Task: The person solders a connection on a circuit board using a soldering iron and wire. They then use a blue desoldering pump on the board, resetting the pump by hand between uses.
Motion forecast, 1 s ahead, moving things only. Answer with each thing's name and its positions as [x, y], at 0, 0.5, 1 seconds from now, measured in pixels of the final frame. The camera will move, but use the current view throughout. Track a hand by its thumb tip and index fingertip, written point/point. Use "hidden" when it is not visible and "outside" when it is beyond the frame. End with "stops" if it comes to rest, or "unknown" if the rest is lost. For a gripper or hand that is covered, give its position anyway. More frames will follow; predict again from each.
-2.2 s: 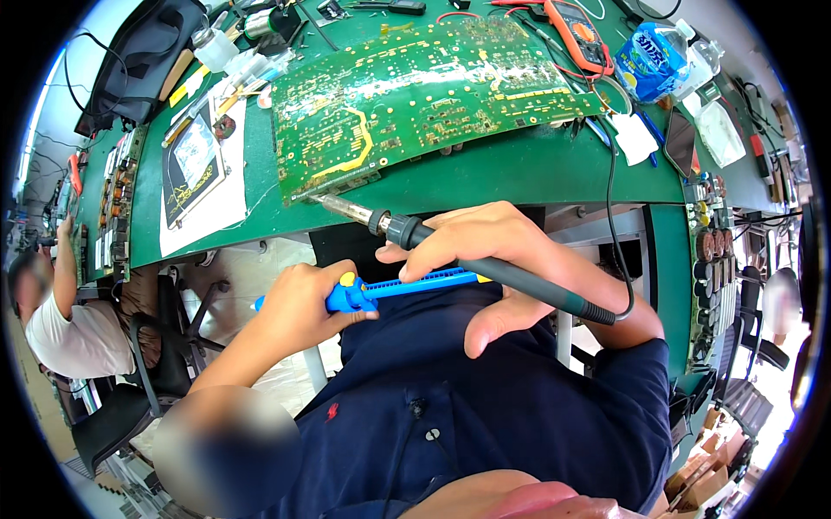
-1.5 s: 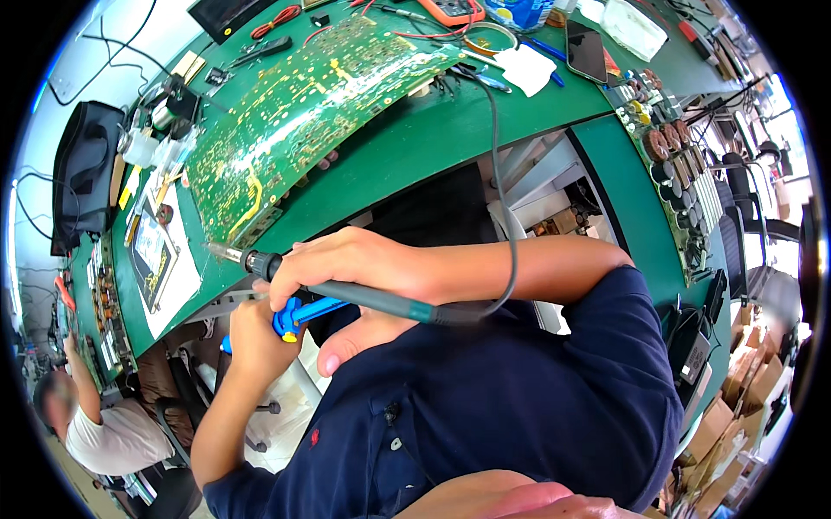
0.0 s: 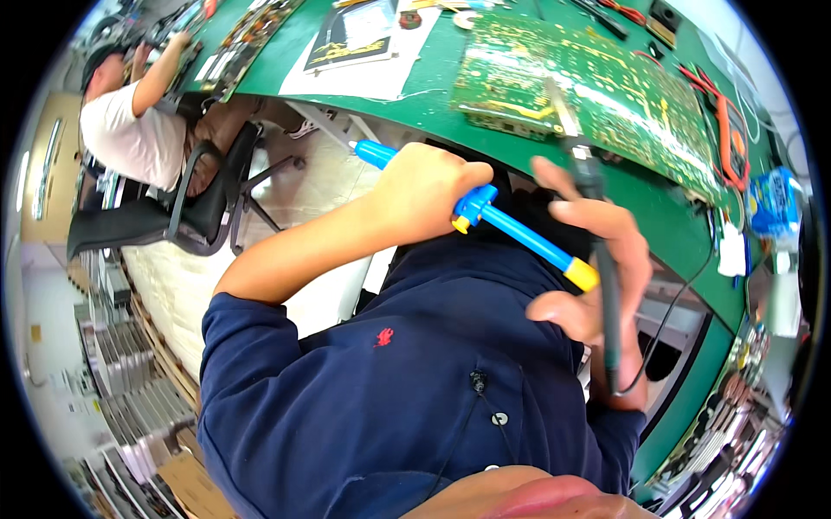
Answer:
soldering iron with black handle: [595, 208] [697, 172] [690, 173]
blue desoldering pump: [454, 195] [322, 49] [400, 15]
left hand: [462, 209]/[468, 193] [350, 47]/[345, 32] [378, 5]/[356, 4]
right hand: [512, 319]/[548, 206] [687, 223]/[684, 153] [683, 201]/[674, 146]

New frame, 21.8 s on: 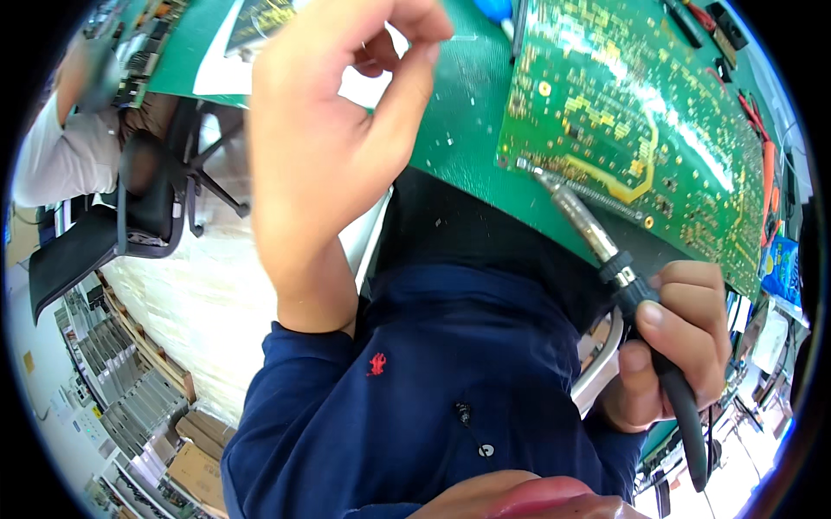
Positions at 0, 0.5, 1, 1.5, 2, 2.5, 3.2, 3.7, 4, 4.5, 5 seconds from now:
soldering iron with black handle: [639, 301] [643, 327] [650, 339] [651, 337] [648, 331] [644, 326] [643, 324] [643, 323] [640, 326] [637, 320] [686, 325]
blue desoldering pump: [491, 6] [491, 6] outside outside [395, 17] [470, 55] [531, 65] [535, 58] [536, 62] [470, 28] [184, 77]
thin silver solder wire: [457, 38] [437, 87] [418, 96] stops
left hand: [422, 46]/[437, 25] [422, 55]/[407, 48] outside unknown
right hand: [613, 350]/[647, 312] [617, 331]/[644, 307] [623, 320]/[640, 308] [627, 322]/[645, 302] [628, 325]/[643, 291] [624, 325]/[643, 288] [625, 324]/[642, 291] [624, 320]/[641, 292] [625, 320]/[640, 292] [619, 319]/[636, 289] [664, 376]/[701, 327]

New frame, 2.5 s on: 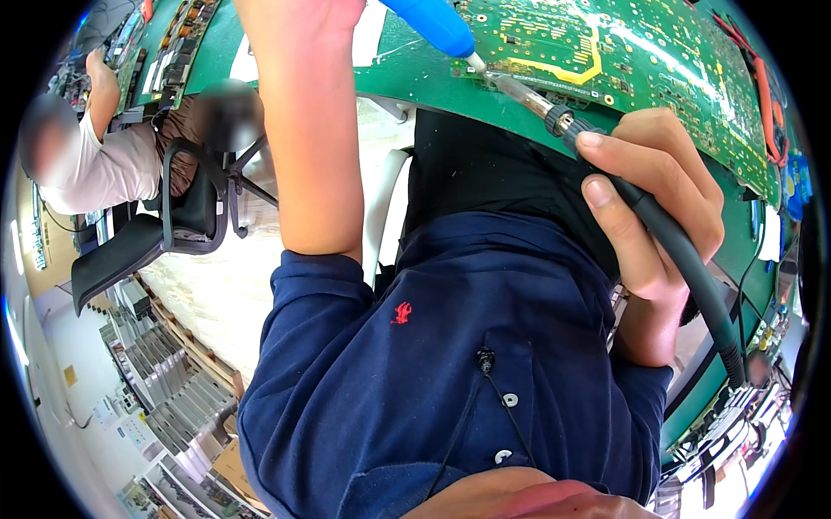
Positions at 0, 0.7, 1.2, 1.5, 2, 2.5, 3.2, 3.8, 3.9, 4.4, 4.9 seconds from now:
soldering iron with black handle: [621, 179] [619, 177] [620, 178] [618, 182] [616, 179] [663, 166] [739, 157] [724, 130] [729, 135] [691, 136] [652, 122]
blue desoldering pump: [409, 8] [464, 6] [468, 1] [467, 2] outside [227, 57] [220, 86] stops
right hand: [603, 186]/[599, 136] [603, 184]/[599, 138] [603, 182]/[600, 141] [604, 183]/[598, 140] [600, 186]/[597, 143] [660, 226]/[677, 161] [773, 207]/[759, 126] [771, 156]/[710, 106] [766, 155]/[713, 96] [734, 146]/[691, 82] [706, 149]/[656, 83]

